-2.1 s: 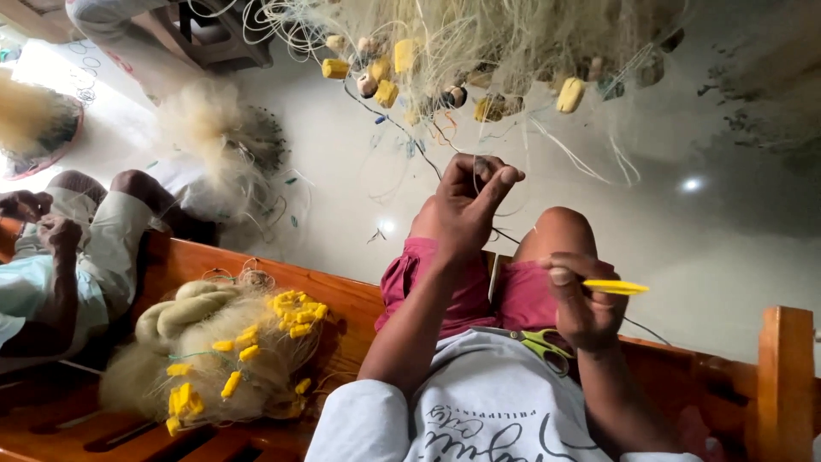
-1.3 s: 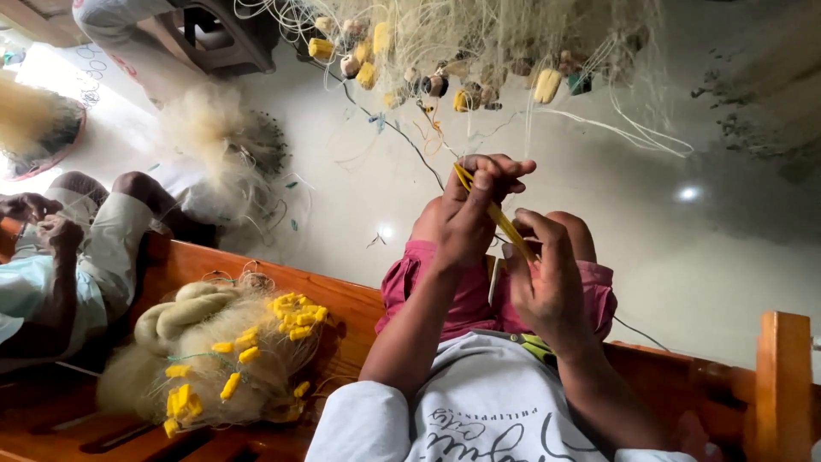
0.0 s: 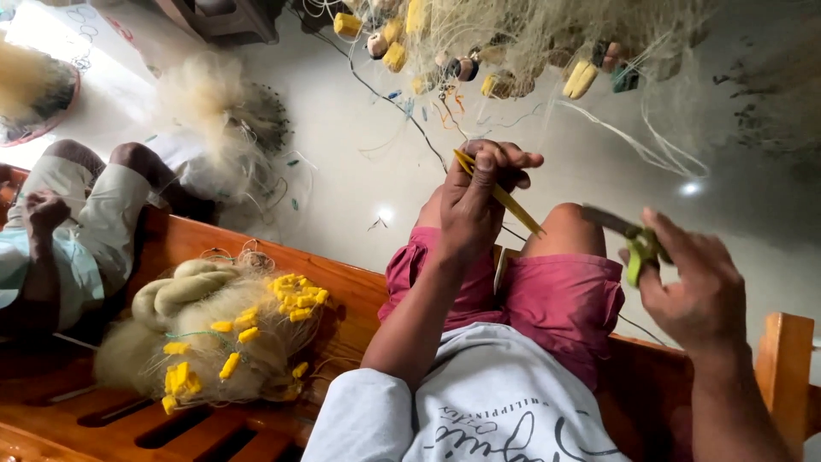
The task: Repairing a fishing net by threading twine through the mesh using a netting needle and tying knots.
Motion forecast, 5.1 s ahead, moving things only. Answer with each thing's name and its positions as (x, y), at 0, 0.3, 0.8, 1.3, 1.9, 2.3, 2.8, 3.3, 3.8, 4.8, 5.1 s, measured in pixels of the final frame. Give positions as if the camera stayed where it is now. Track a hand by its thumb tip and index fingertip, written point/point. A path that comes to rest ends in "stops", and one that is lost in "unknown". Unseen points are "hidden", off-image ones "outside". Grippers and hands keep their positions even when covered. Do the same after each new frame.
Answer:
yellow netting needle: (498, 193) (503, 202) (502, 200) (501, 193) (506, 193) (506, 200) (475, 195) (477, 192) (477, 202) (490, 219) (491, 216)
green-handled scissors: (634, 237) (623, 195) (636, 164) (638, 144) (629, 145) (627, 161) (590, 201) (580, 213) (567, 211) (578, 202) (584, 200)
nylon fishing net with floats: (507, 41) (516, 45) (510, 43) (506, 31) (525, 38) (528, 42) (513, 32) (503, 27) (492, 40) (515, 57) (519, 51)
left hand: (485, 155)/(498, 162) (495, 163)/(509, 173) (497, 158)/(512, 167) (495, 147)/(508, 157) (503, 150)/(515, 160) (491, 151)/(500, 163) (441, 147)/(458, 156) (450, 151)/(466, 155) (466, 163)/(476, 162) (485, 182)/(493, 182) (486, 176)/(495, 175)
right hand: (636, 259)/(650, 216) (662, 210)/(651, 168) (696, 174)/(655, 136) (695, 144)/(658, 113) (676, 140)/(640, 111) (660, 166)/(639, 133) (596, 212)/(591, 177) (594, 229)/(580, 193) (566, 231)/(577, 195) (588, 208)/(598, 182) (589, 208)/(601, 180)

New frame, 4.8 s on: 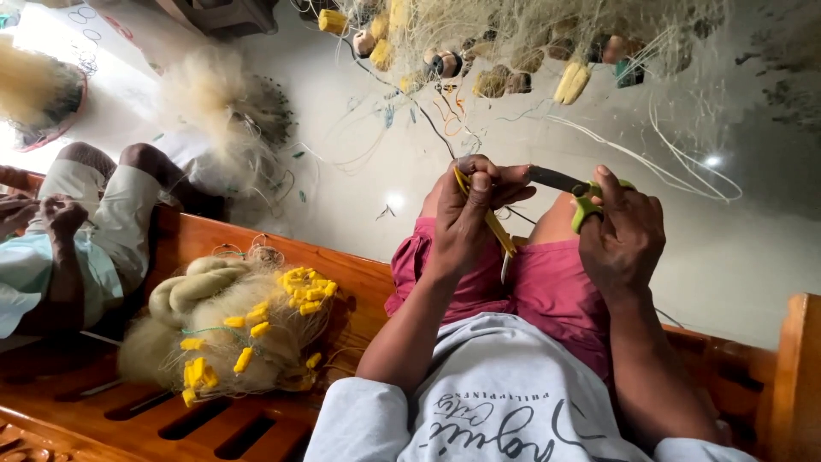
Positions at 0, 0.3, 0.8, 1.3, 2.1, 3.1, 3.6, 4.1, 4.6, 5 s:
yellow netting needle: (488, 213) (488, 211) (486, 196) (521, 209) (544, 185) (530, 191) (501, 203) (497, 201) (498, 205) (501, 207)
green-handled scissors: (580, 191) (586, 189) (608, 208) (646, 96) outside outside (618, 178) (585, 179) (583, 182) (587, 187)
nylon fishing net with floats: (507, 41) (511, 35) (518, 18) outside outside outside outside outside (501, 6) (504, 7)
left hand: (480, 175)/(489, 174) (481, 170)/(491, 168) (463, 147)/(477, 132) (502, 153)/(526, 159) (567, 88)/(612, 79) (511, 120)/(525, 118) (481, 154)/(493, 154) (471, 150)/(485, 153) (476, 156)/(489, 160) (481, 158)/(496, 162)
right hand: (592, 196)/(601, 169) (593, 197)/(604, 167) (572, 220)/(597, 194) (580, 141)/(603, 108) (709, 165)/(772, 154) (753, 140)/outside (595, 196)/(621, 144) (584, 198)/(584, 148) (587, 192)/(584, 150) (585, 199)/(588, 157)

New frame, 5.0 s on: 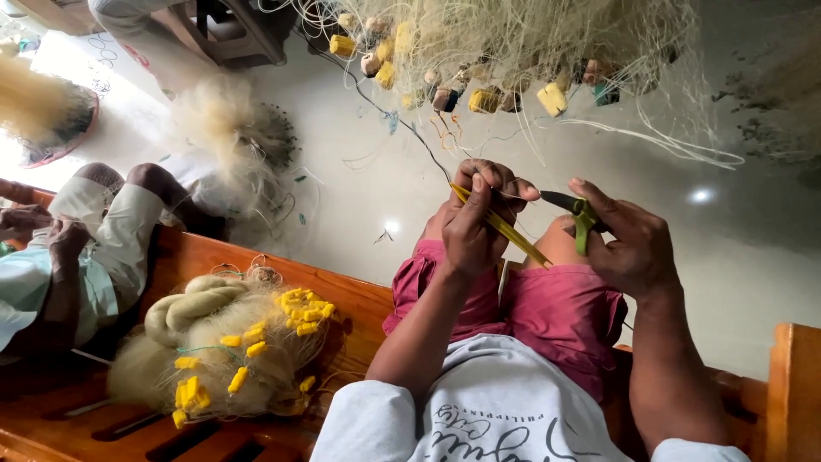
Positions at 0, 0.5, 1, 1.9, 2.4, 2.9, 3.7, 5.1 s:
yellow netting needle: (499, 225) (498, 225) (487, 222) (483, 218) (473, 219) (478, 219) (589, 217) (552, 167)
green-handled scissors: (579, 209) (576, 209) (602, 209) (523, 346) stops
nylon fishing net with floats: (503, 49) (510, 48) (509, 47) (521, 48) (514, 41) (510, 44) (497, 42) (499, 39)
left hand: (481, 180)/(495, 184) (480, 181)/(494, 184) (466, 178)/(477, 180) (473, 185)/(491, 185) (450, 176)/(469, 178) (468, 179)/(486, 180) (446, 169)/(473, 153) (444, 184)/(461, 175)
right hand: (577, 221)/(579, 182) (579, 221)/(575, 181) (594, 217)/(601, 178) (565, 246)/(563, 232) (576, 166)/(568, 170) (492, 229)/(502, 217) (577, 223)/(569, 206) (531, 145)/(509, 161)

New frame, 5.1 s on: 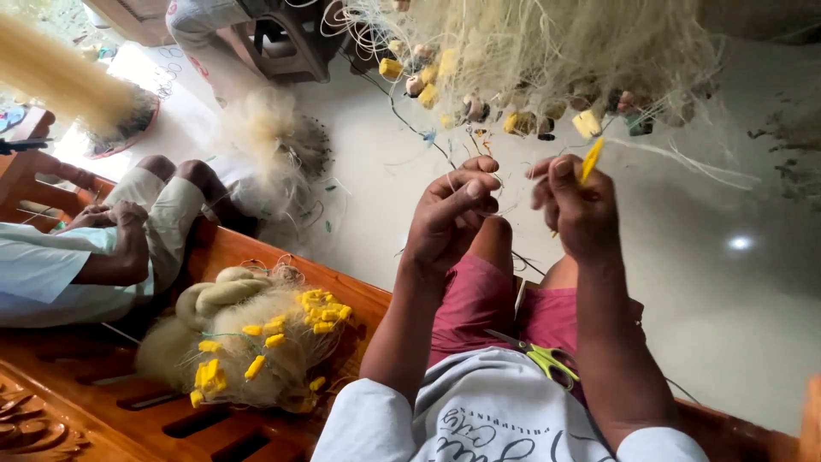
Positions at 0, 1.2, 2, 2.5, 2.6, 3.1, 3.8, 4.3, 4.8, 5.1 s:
yellow netting needle: (580, 180) (711, 235) (595, 191) (739, 264) (736, 276) (752, 294) (589, 230) (583, 183) (582, 182) (604, 195)
nylon fishing net with floats: (539, 59) (543, 51) (550, 71) (546, 72) (542, 72) (533, 73) (532, 71) (526, 72) (528, 71) (535, 67)
left hand: (477, 187)/(493, 180) (464, 189)/(477, 201) (583, 245)/(542, 217) (526, 227)/(484, 211) (520, 225)/(479, 206) (510, 213)/(473, 195) (521, 216)/(480, 202) (496, 204)/(474, 199) (513, 200)/(492, 182) (535, 191)/(539, 173)
right hand: (561, 158)/(539, 172) (729, 231)/(713, 226) (601, 202)/(589, 186) outside/(792, 257) outside/(804, 245) outside/(818, 333) (555, 243)/(569, 204) (538, 180)/(534, 176) (546, 174)/(545, 171) (570, 185)/(572, 177)

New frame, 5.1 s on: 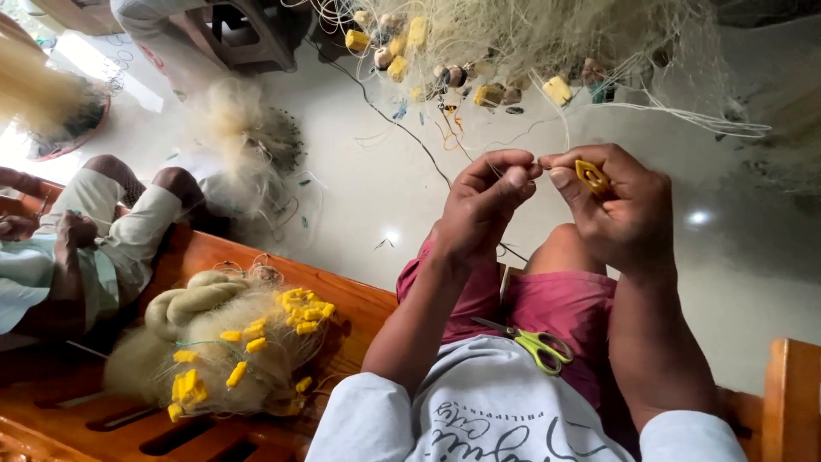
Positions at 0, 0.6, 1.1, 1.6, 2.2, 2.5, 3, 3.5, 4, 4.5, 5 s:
yellow netting needle: (591, 177) (604, 195) (597, 204) (592, 207) (598, 210) (566, 198) (532, 182) (546, 241) (572, 198) (668, 260) (553, 239)
nylon fishing net with floats: (516, 46) (524, 48) (520, 58) (517, 62) (520, 61) (523, 54) (523, 54) (522, 54) (521, 54) (522, 65) (528, 66)
left hand: (520, 176)/(523, 157) (535, 192)/(520, 188) (533, 199)/(515, 200) (528, 203)/(507, 207) (518, 211)/(497, 213) (519, 207)/(496, 206) (542, 200)/(517, 195) (528, 193)/(505, 192) (537, 204)/(512, 204) (522, 199)/(505, 197) (540, 209)/(514, 209)
right hand: (557, 168)/(558, 160) (566, 185)/(568, 177) (550, 191)/(554, 189) (545, 196)/(548, 195) (611, 204)/(570, 186) (565, 188)/(564, 193) (533, 181)/(530, 173) (554, 248)/(545, 236) (573, 211)/(579, 180) (656, 271)/(640, 255) (533, 238)/(535, 259)

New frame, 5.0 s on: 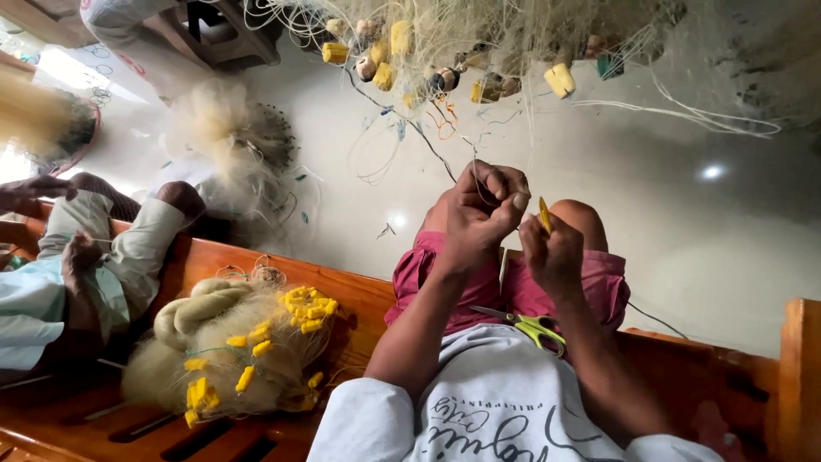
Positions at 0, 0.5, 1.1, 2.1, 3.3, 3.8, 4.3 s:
yellow netting needle: (546, 221) (572, 197) (657, 155) (557, 215) (581, 166) (579, 185) (575, 195)
nylon fishing net with floats: (503, 45) (488, 36) (488, 35) (485, 43) (481, 34) (485, 44) (495, 51)
left hand: (526, 196)/(500, 197) (506, 195)/(492, 191) (501, 191)/(476, 183) (508, 209)/(479, 200) (516, 178)/(498, 177) (518, 189)/(497, 192) (514, 195)/(495, 198)
right hand: (526, 222)/(529, 242) (541, 200)/(566, 234) (613, 159)/(613, 184) (521, 204)/(516, 198) (531, 161)/(529, 165) (525, 177)/(523, 180) (522, 185)/(522, 188)

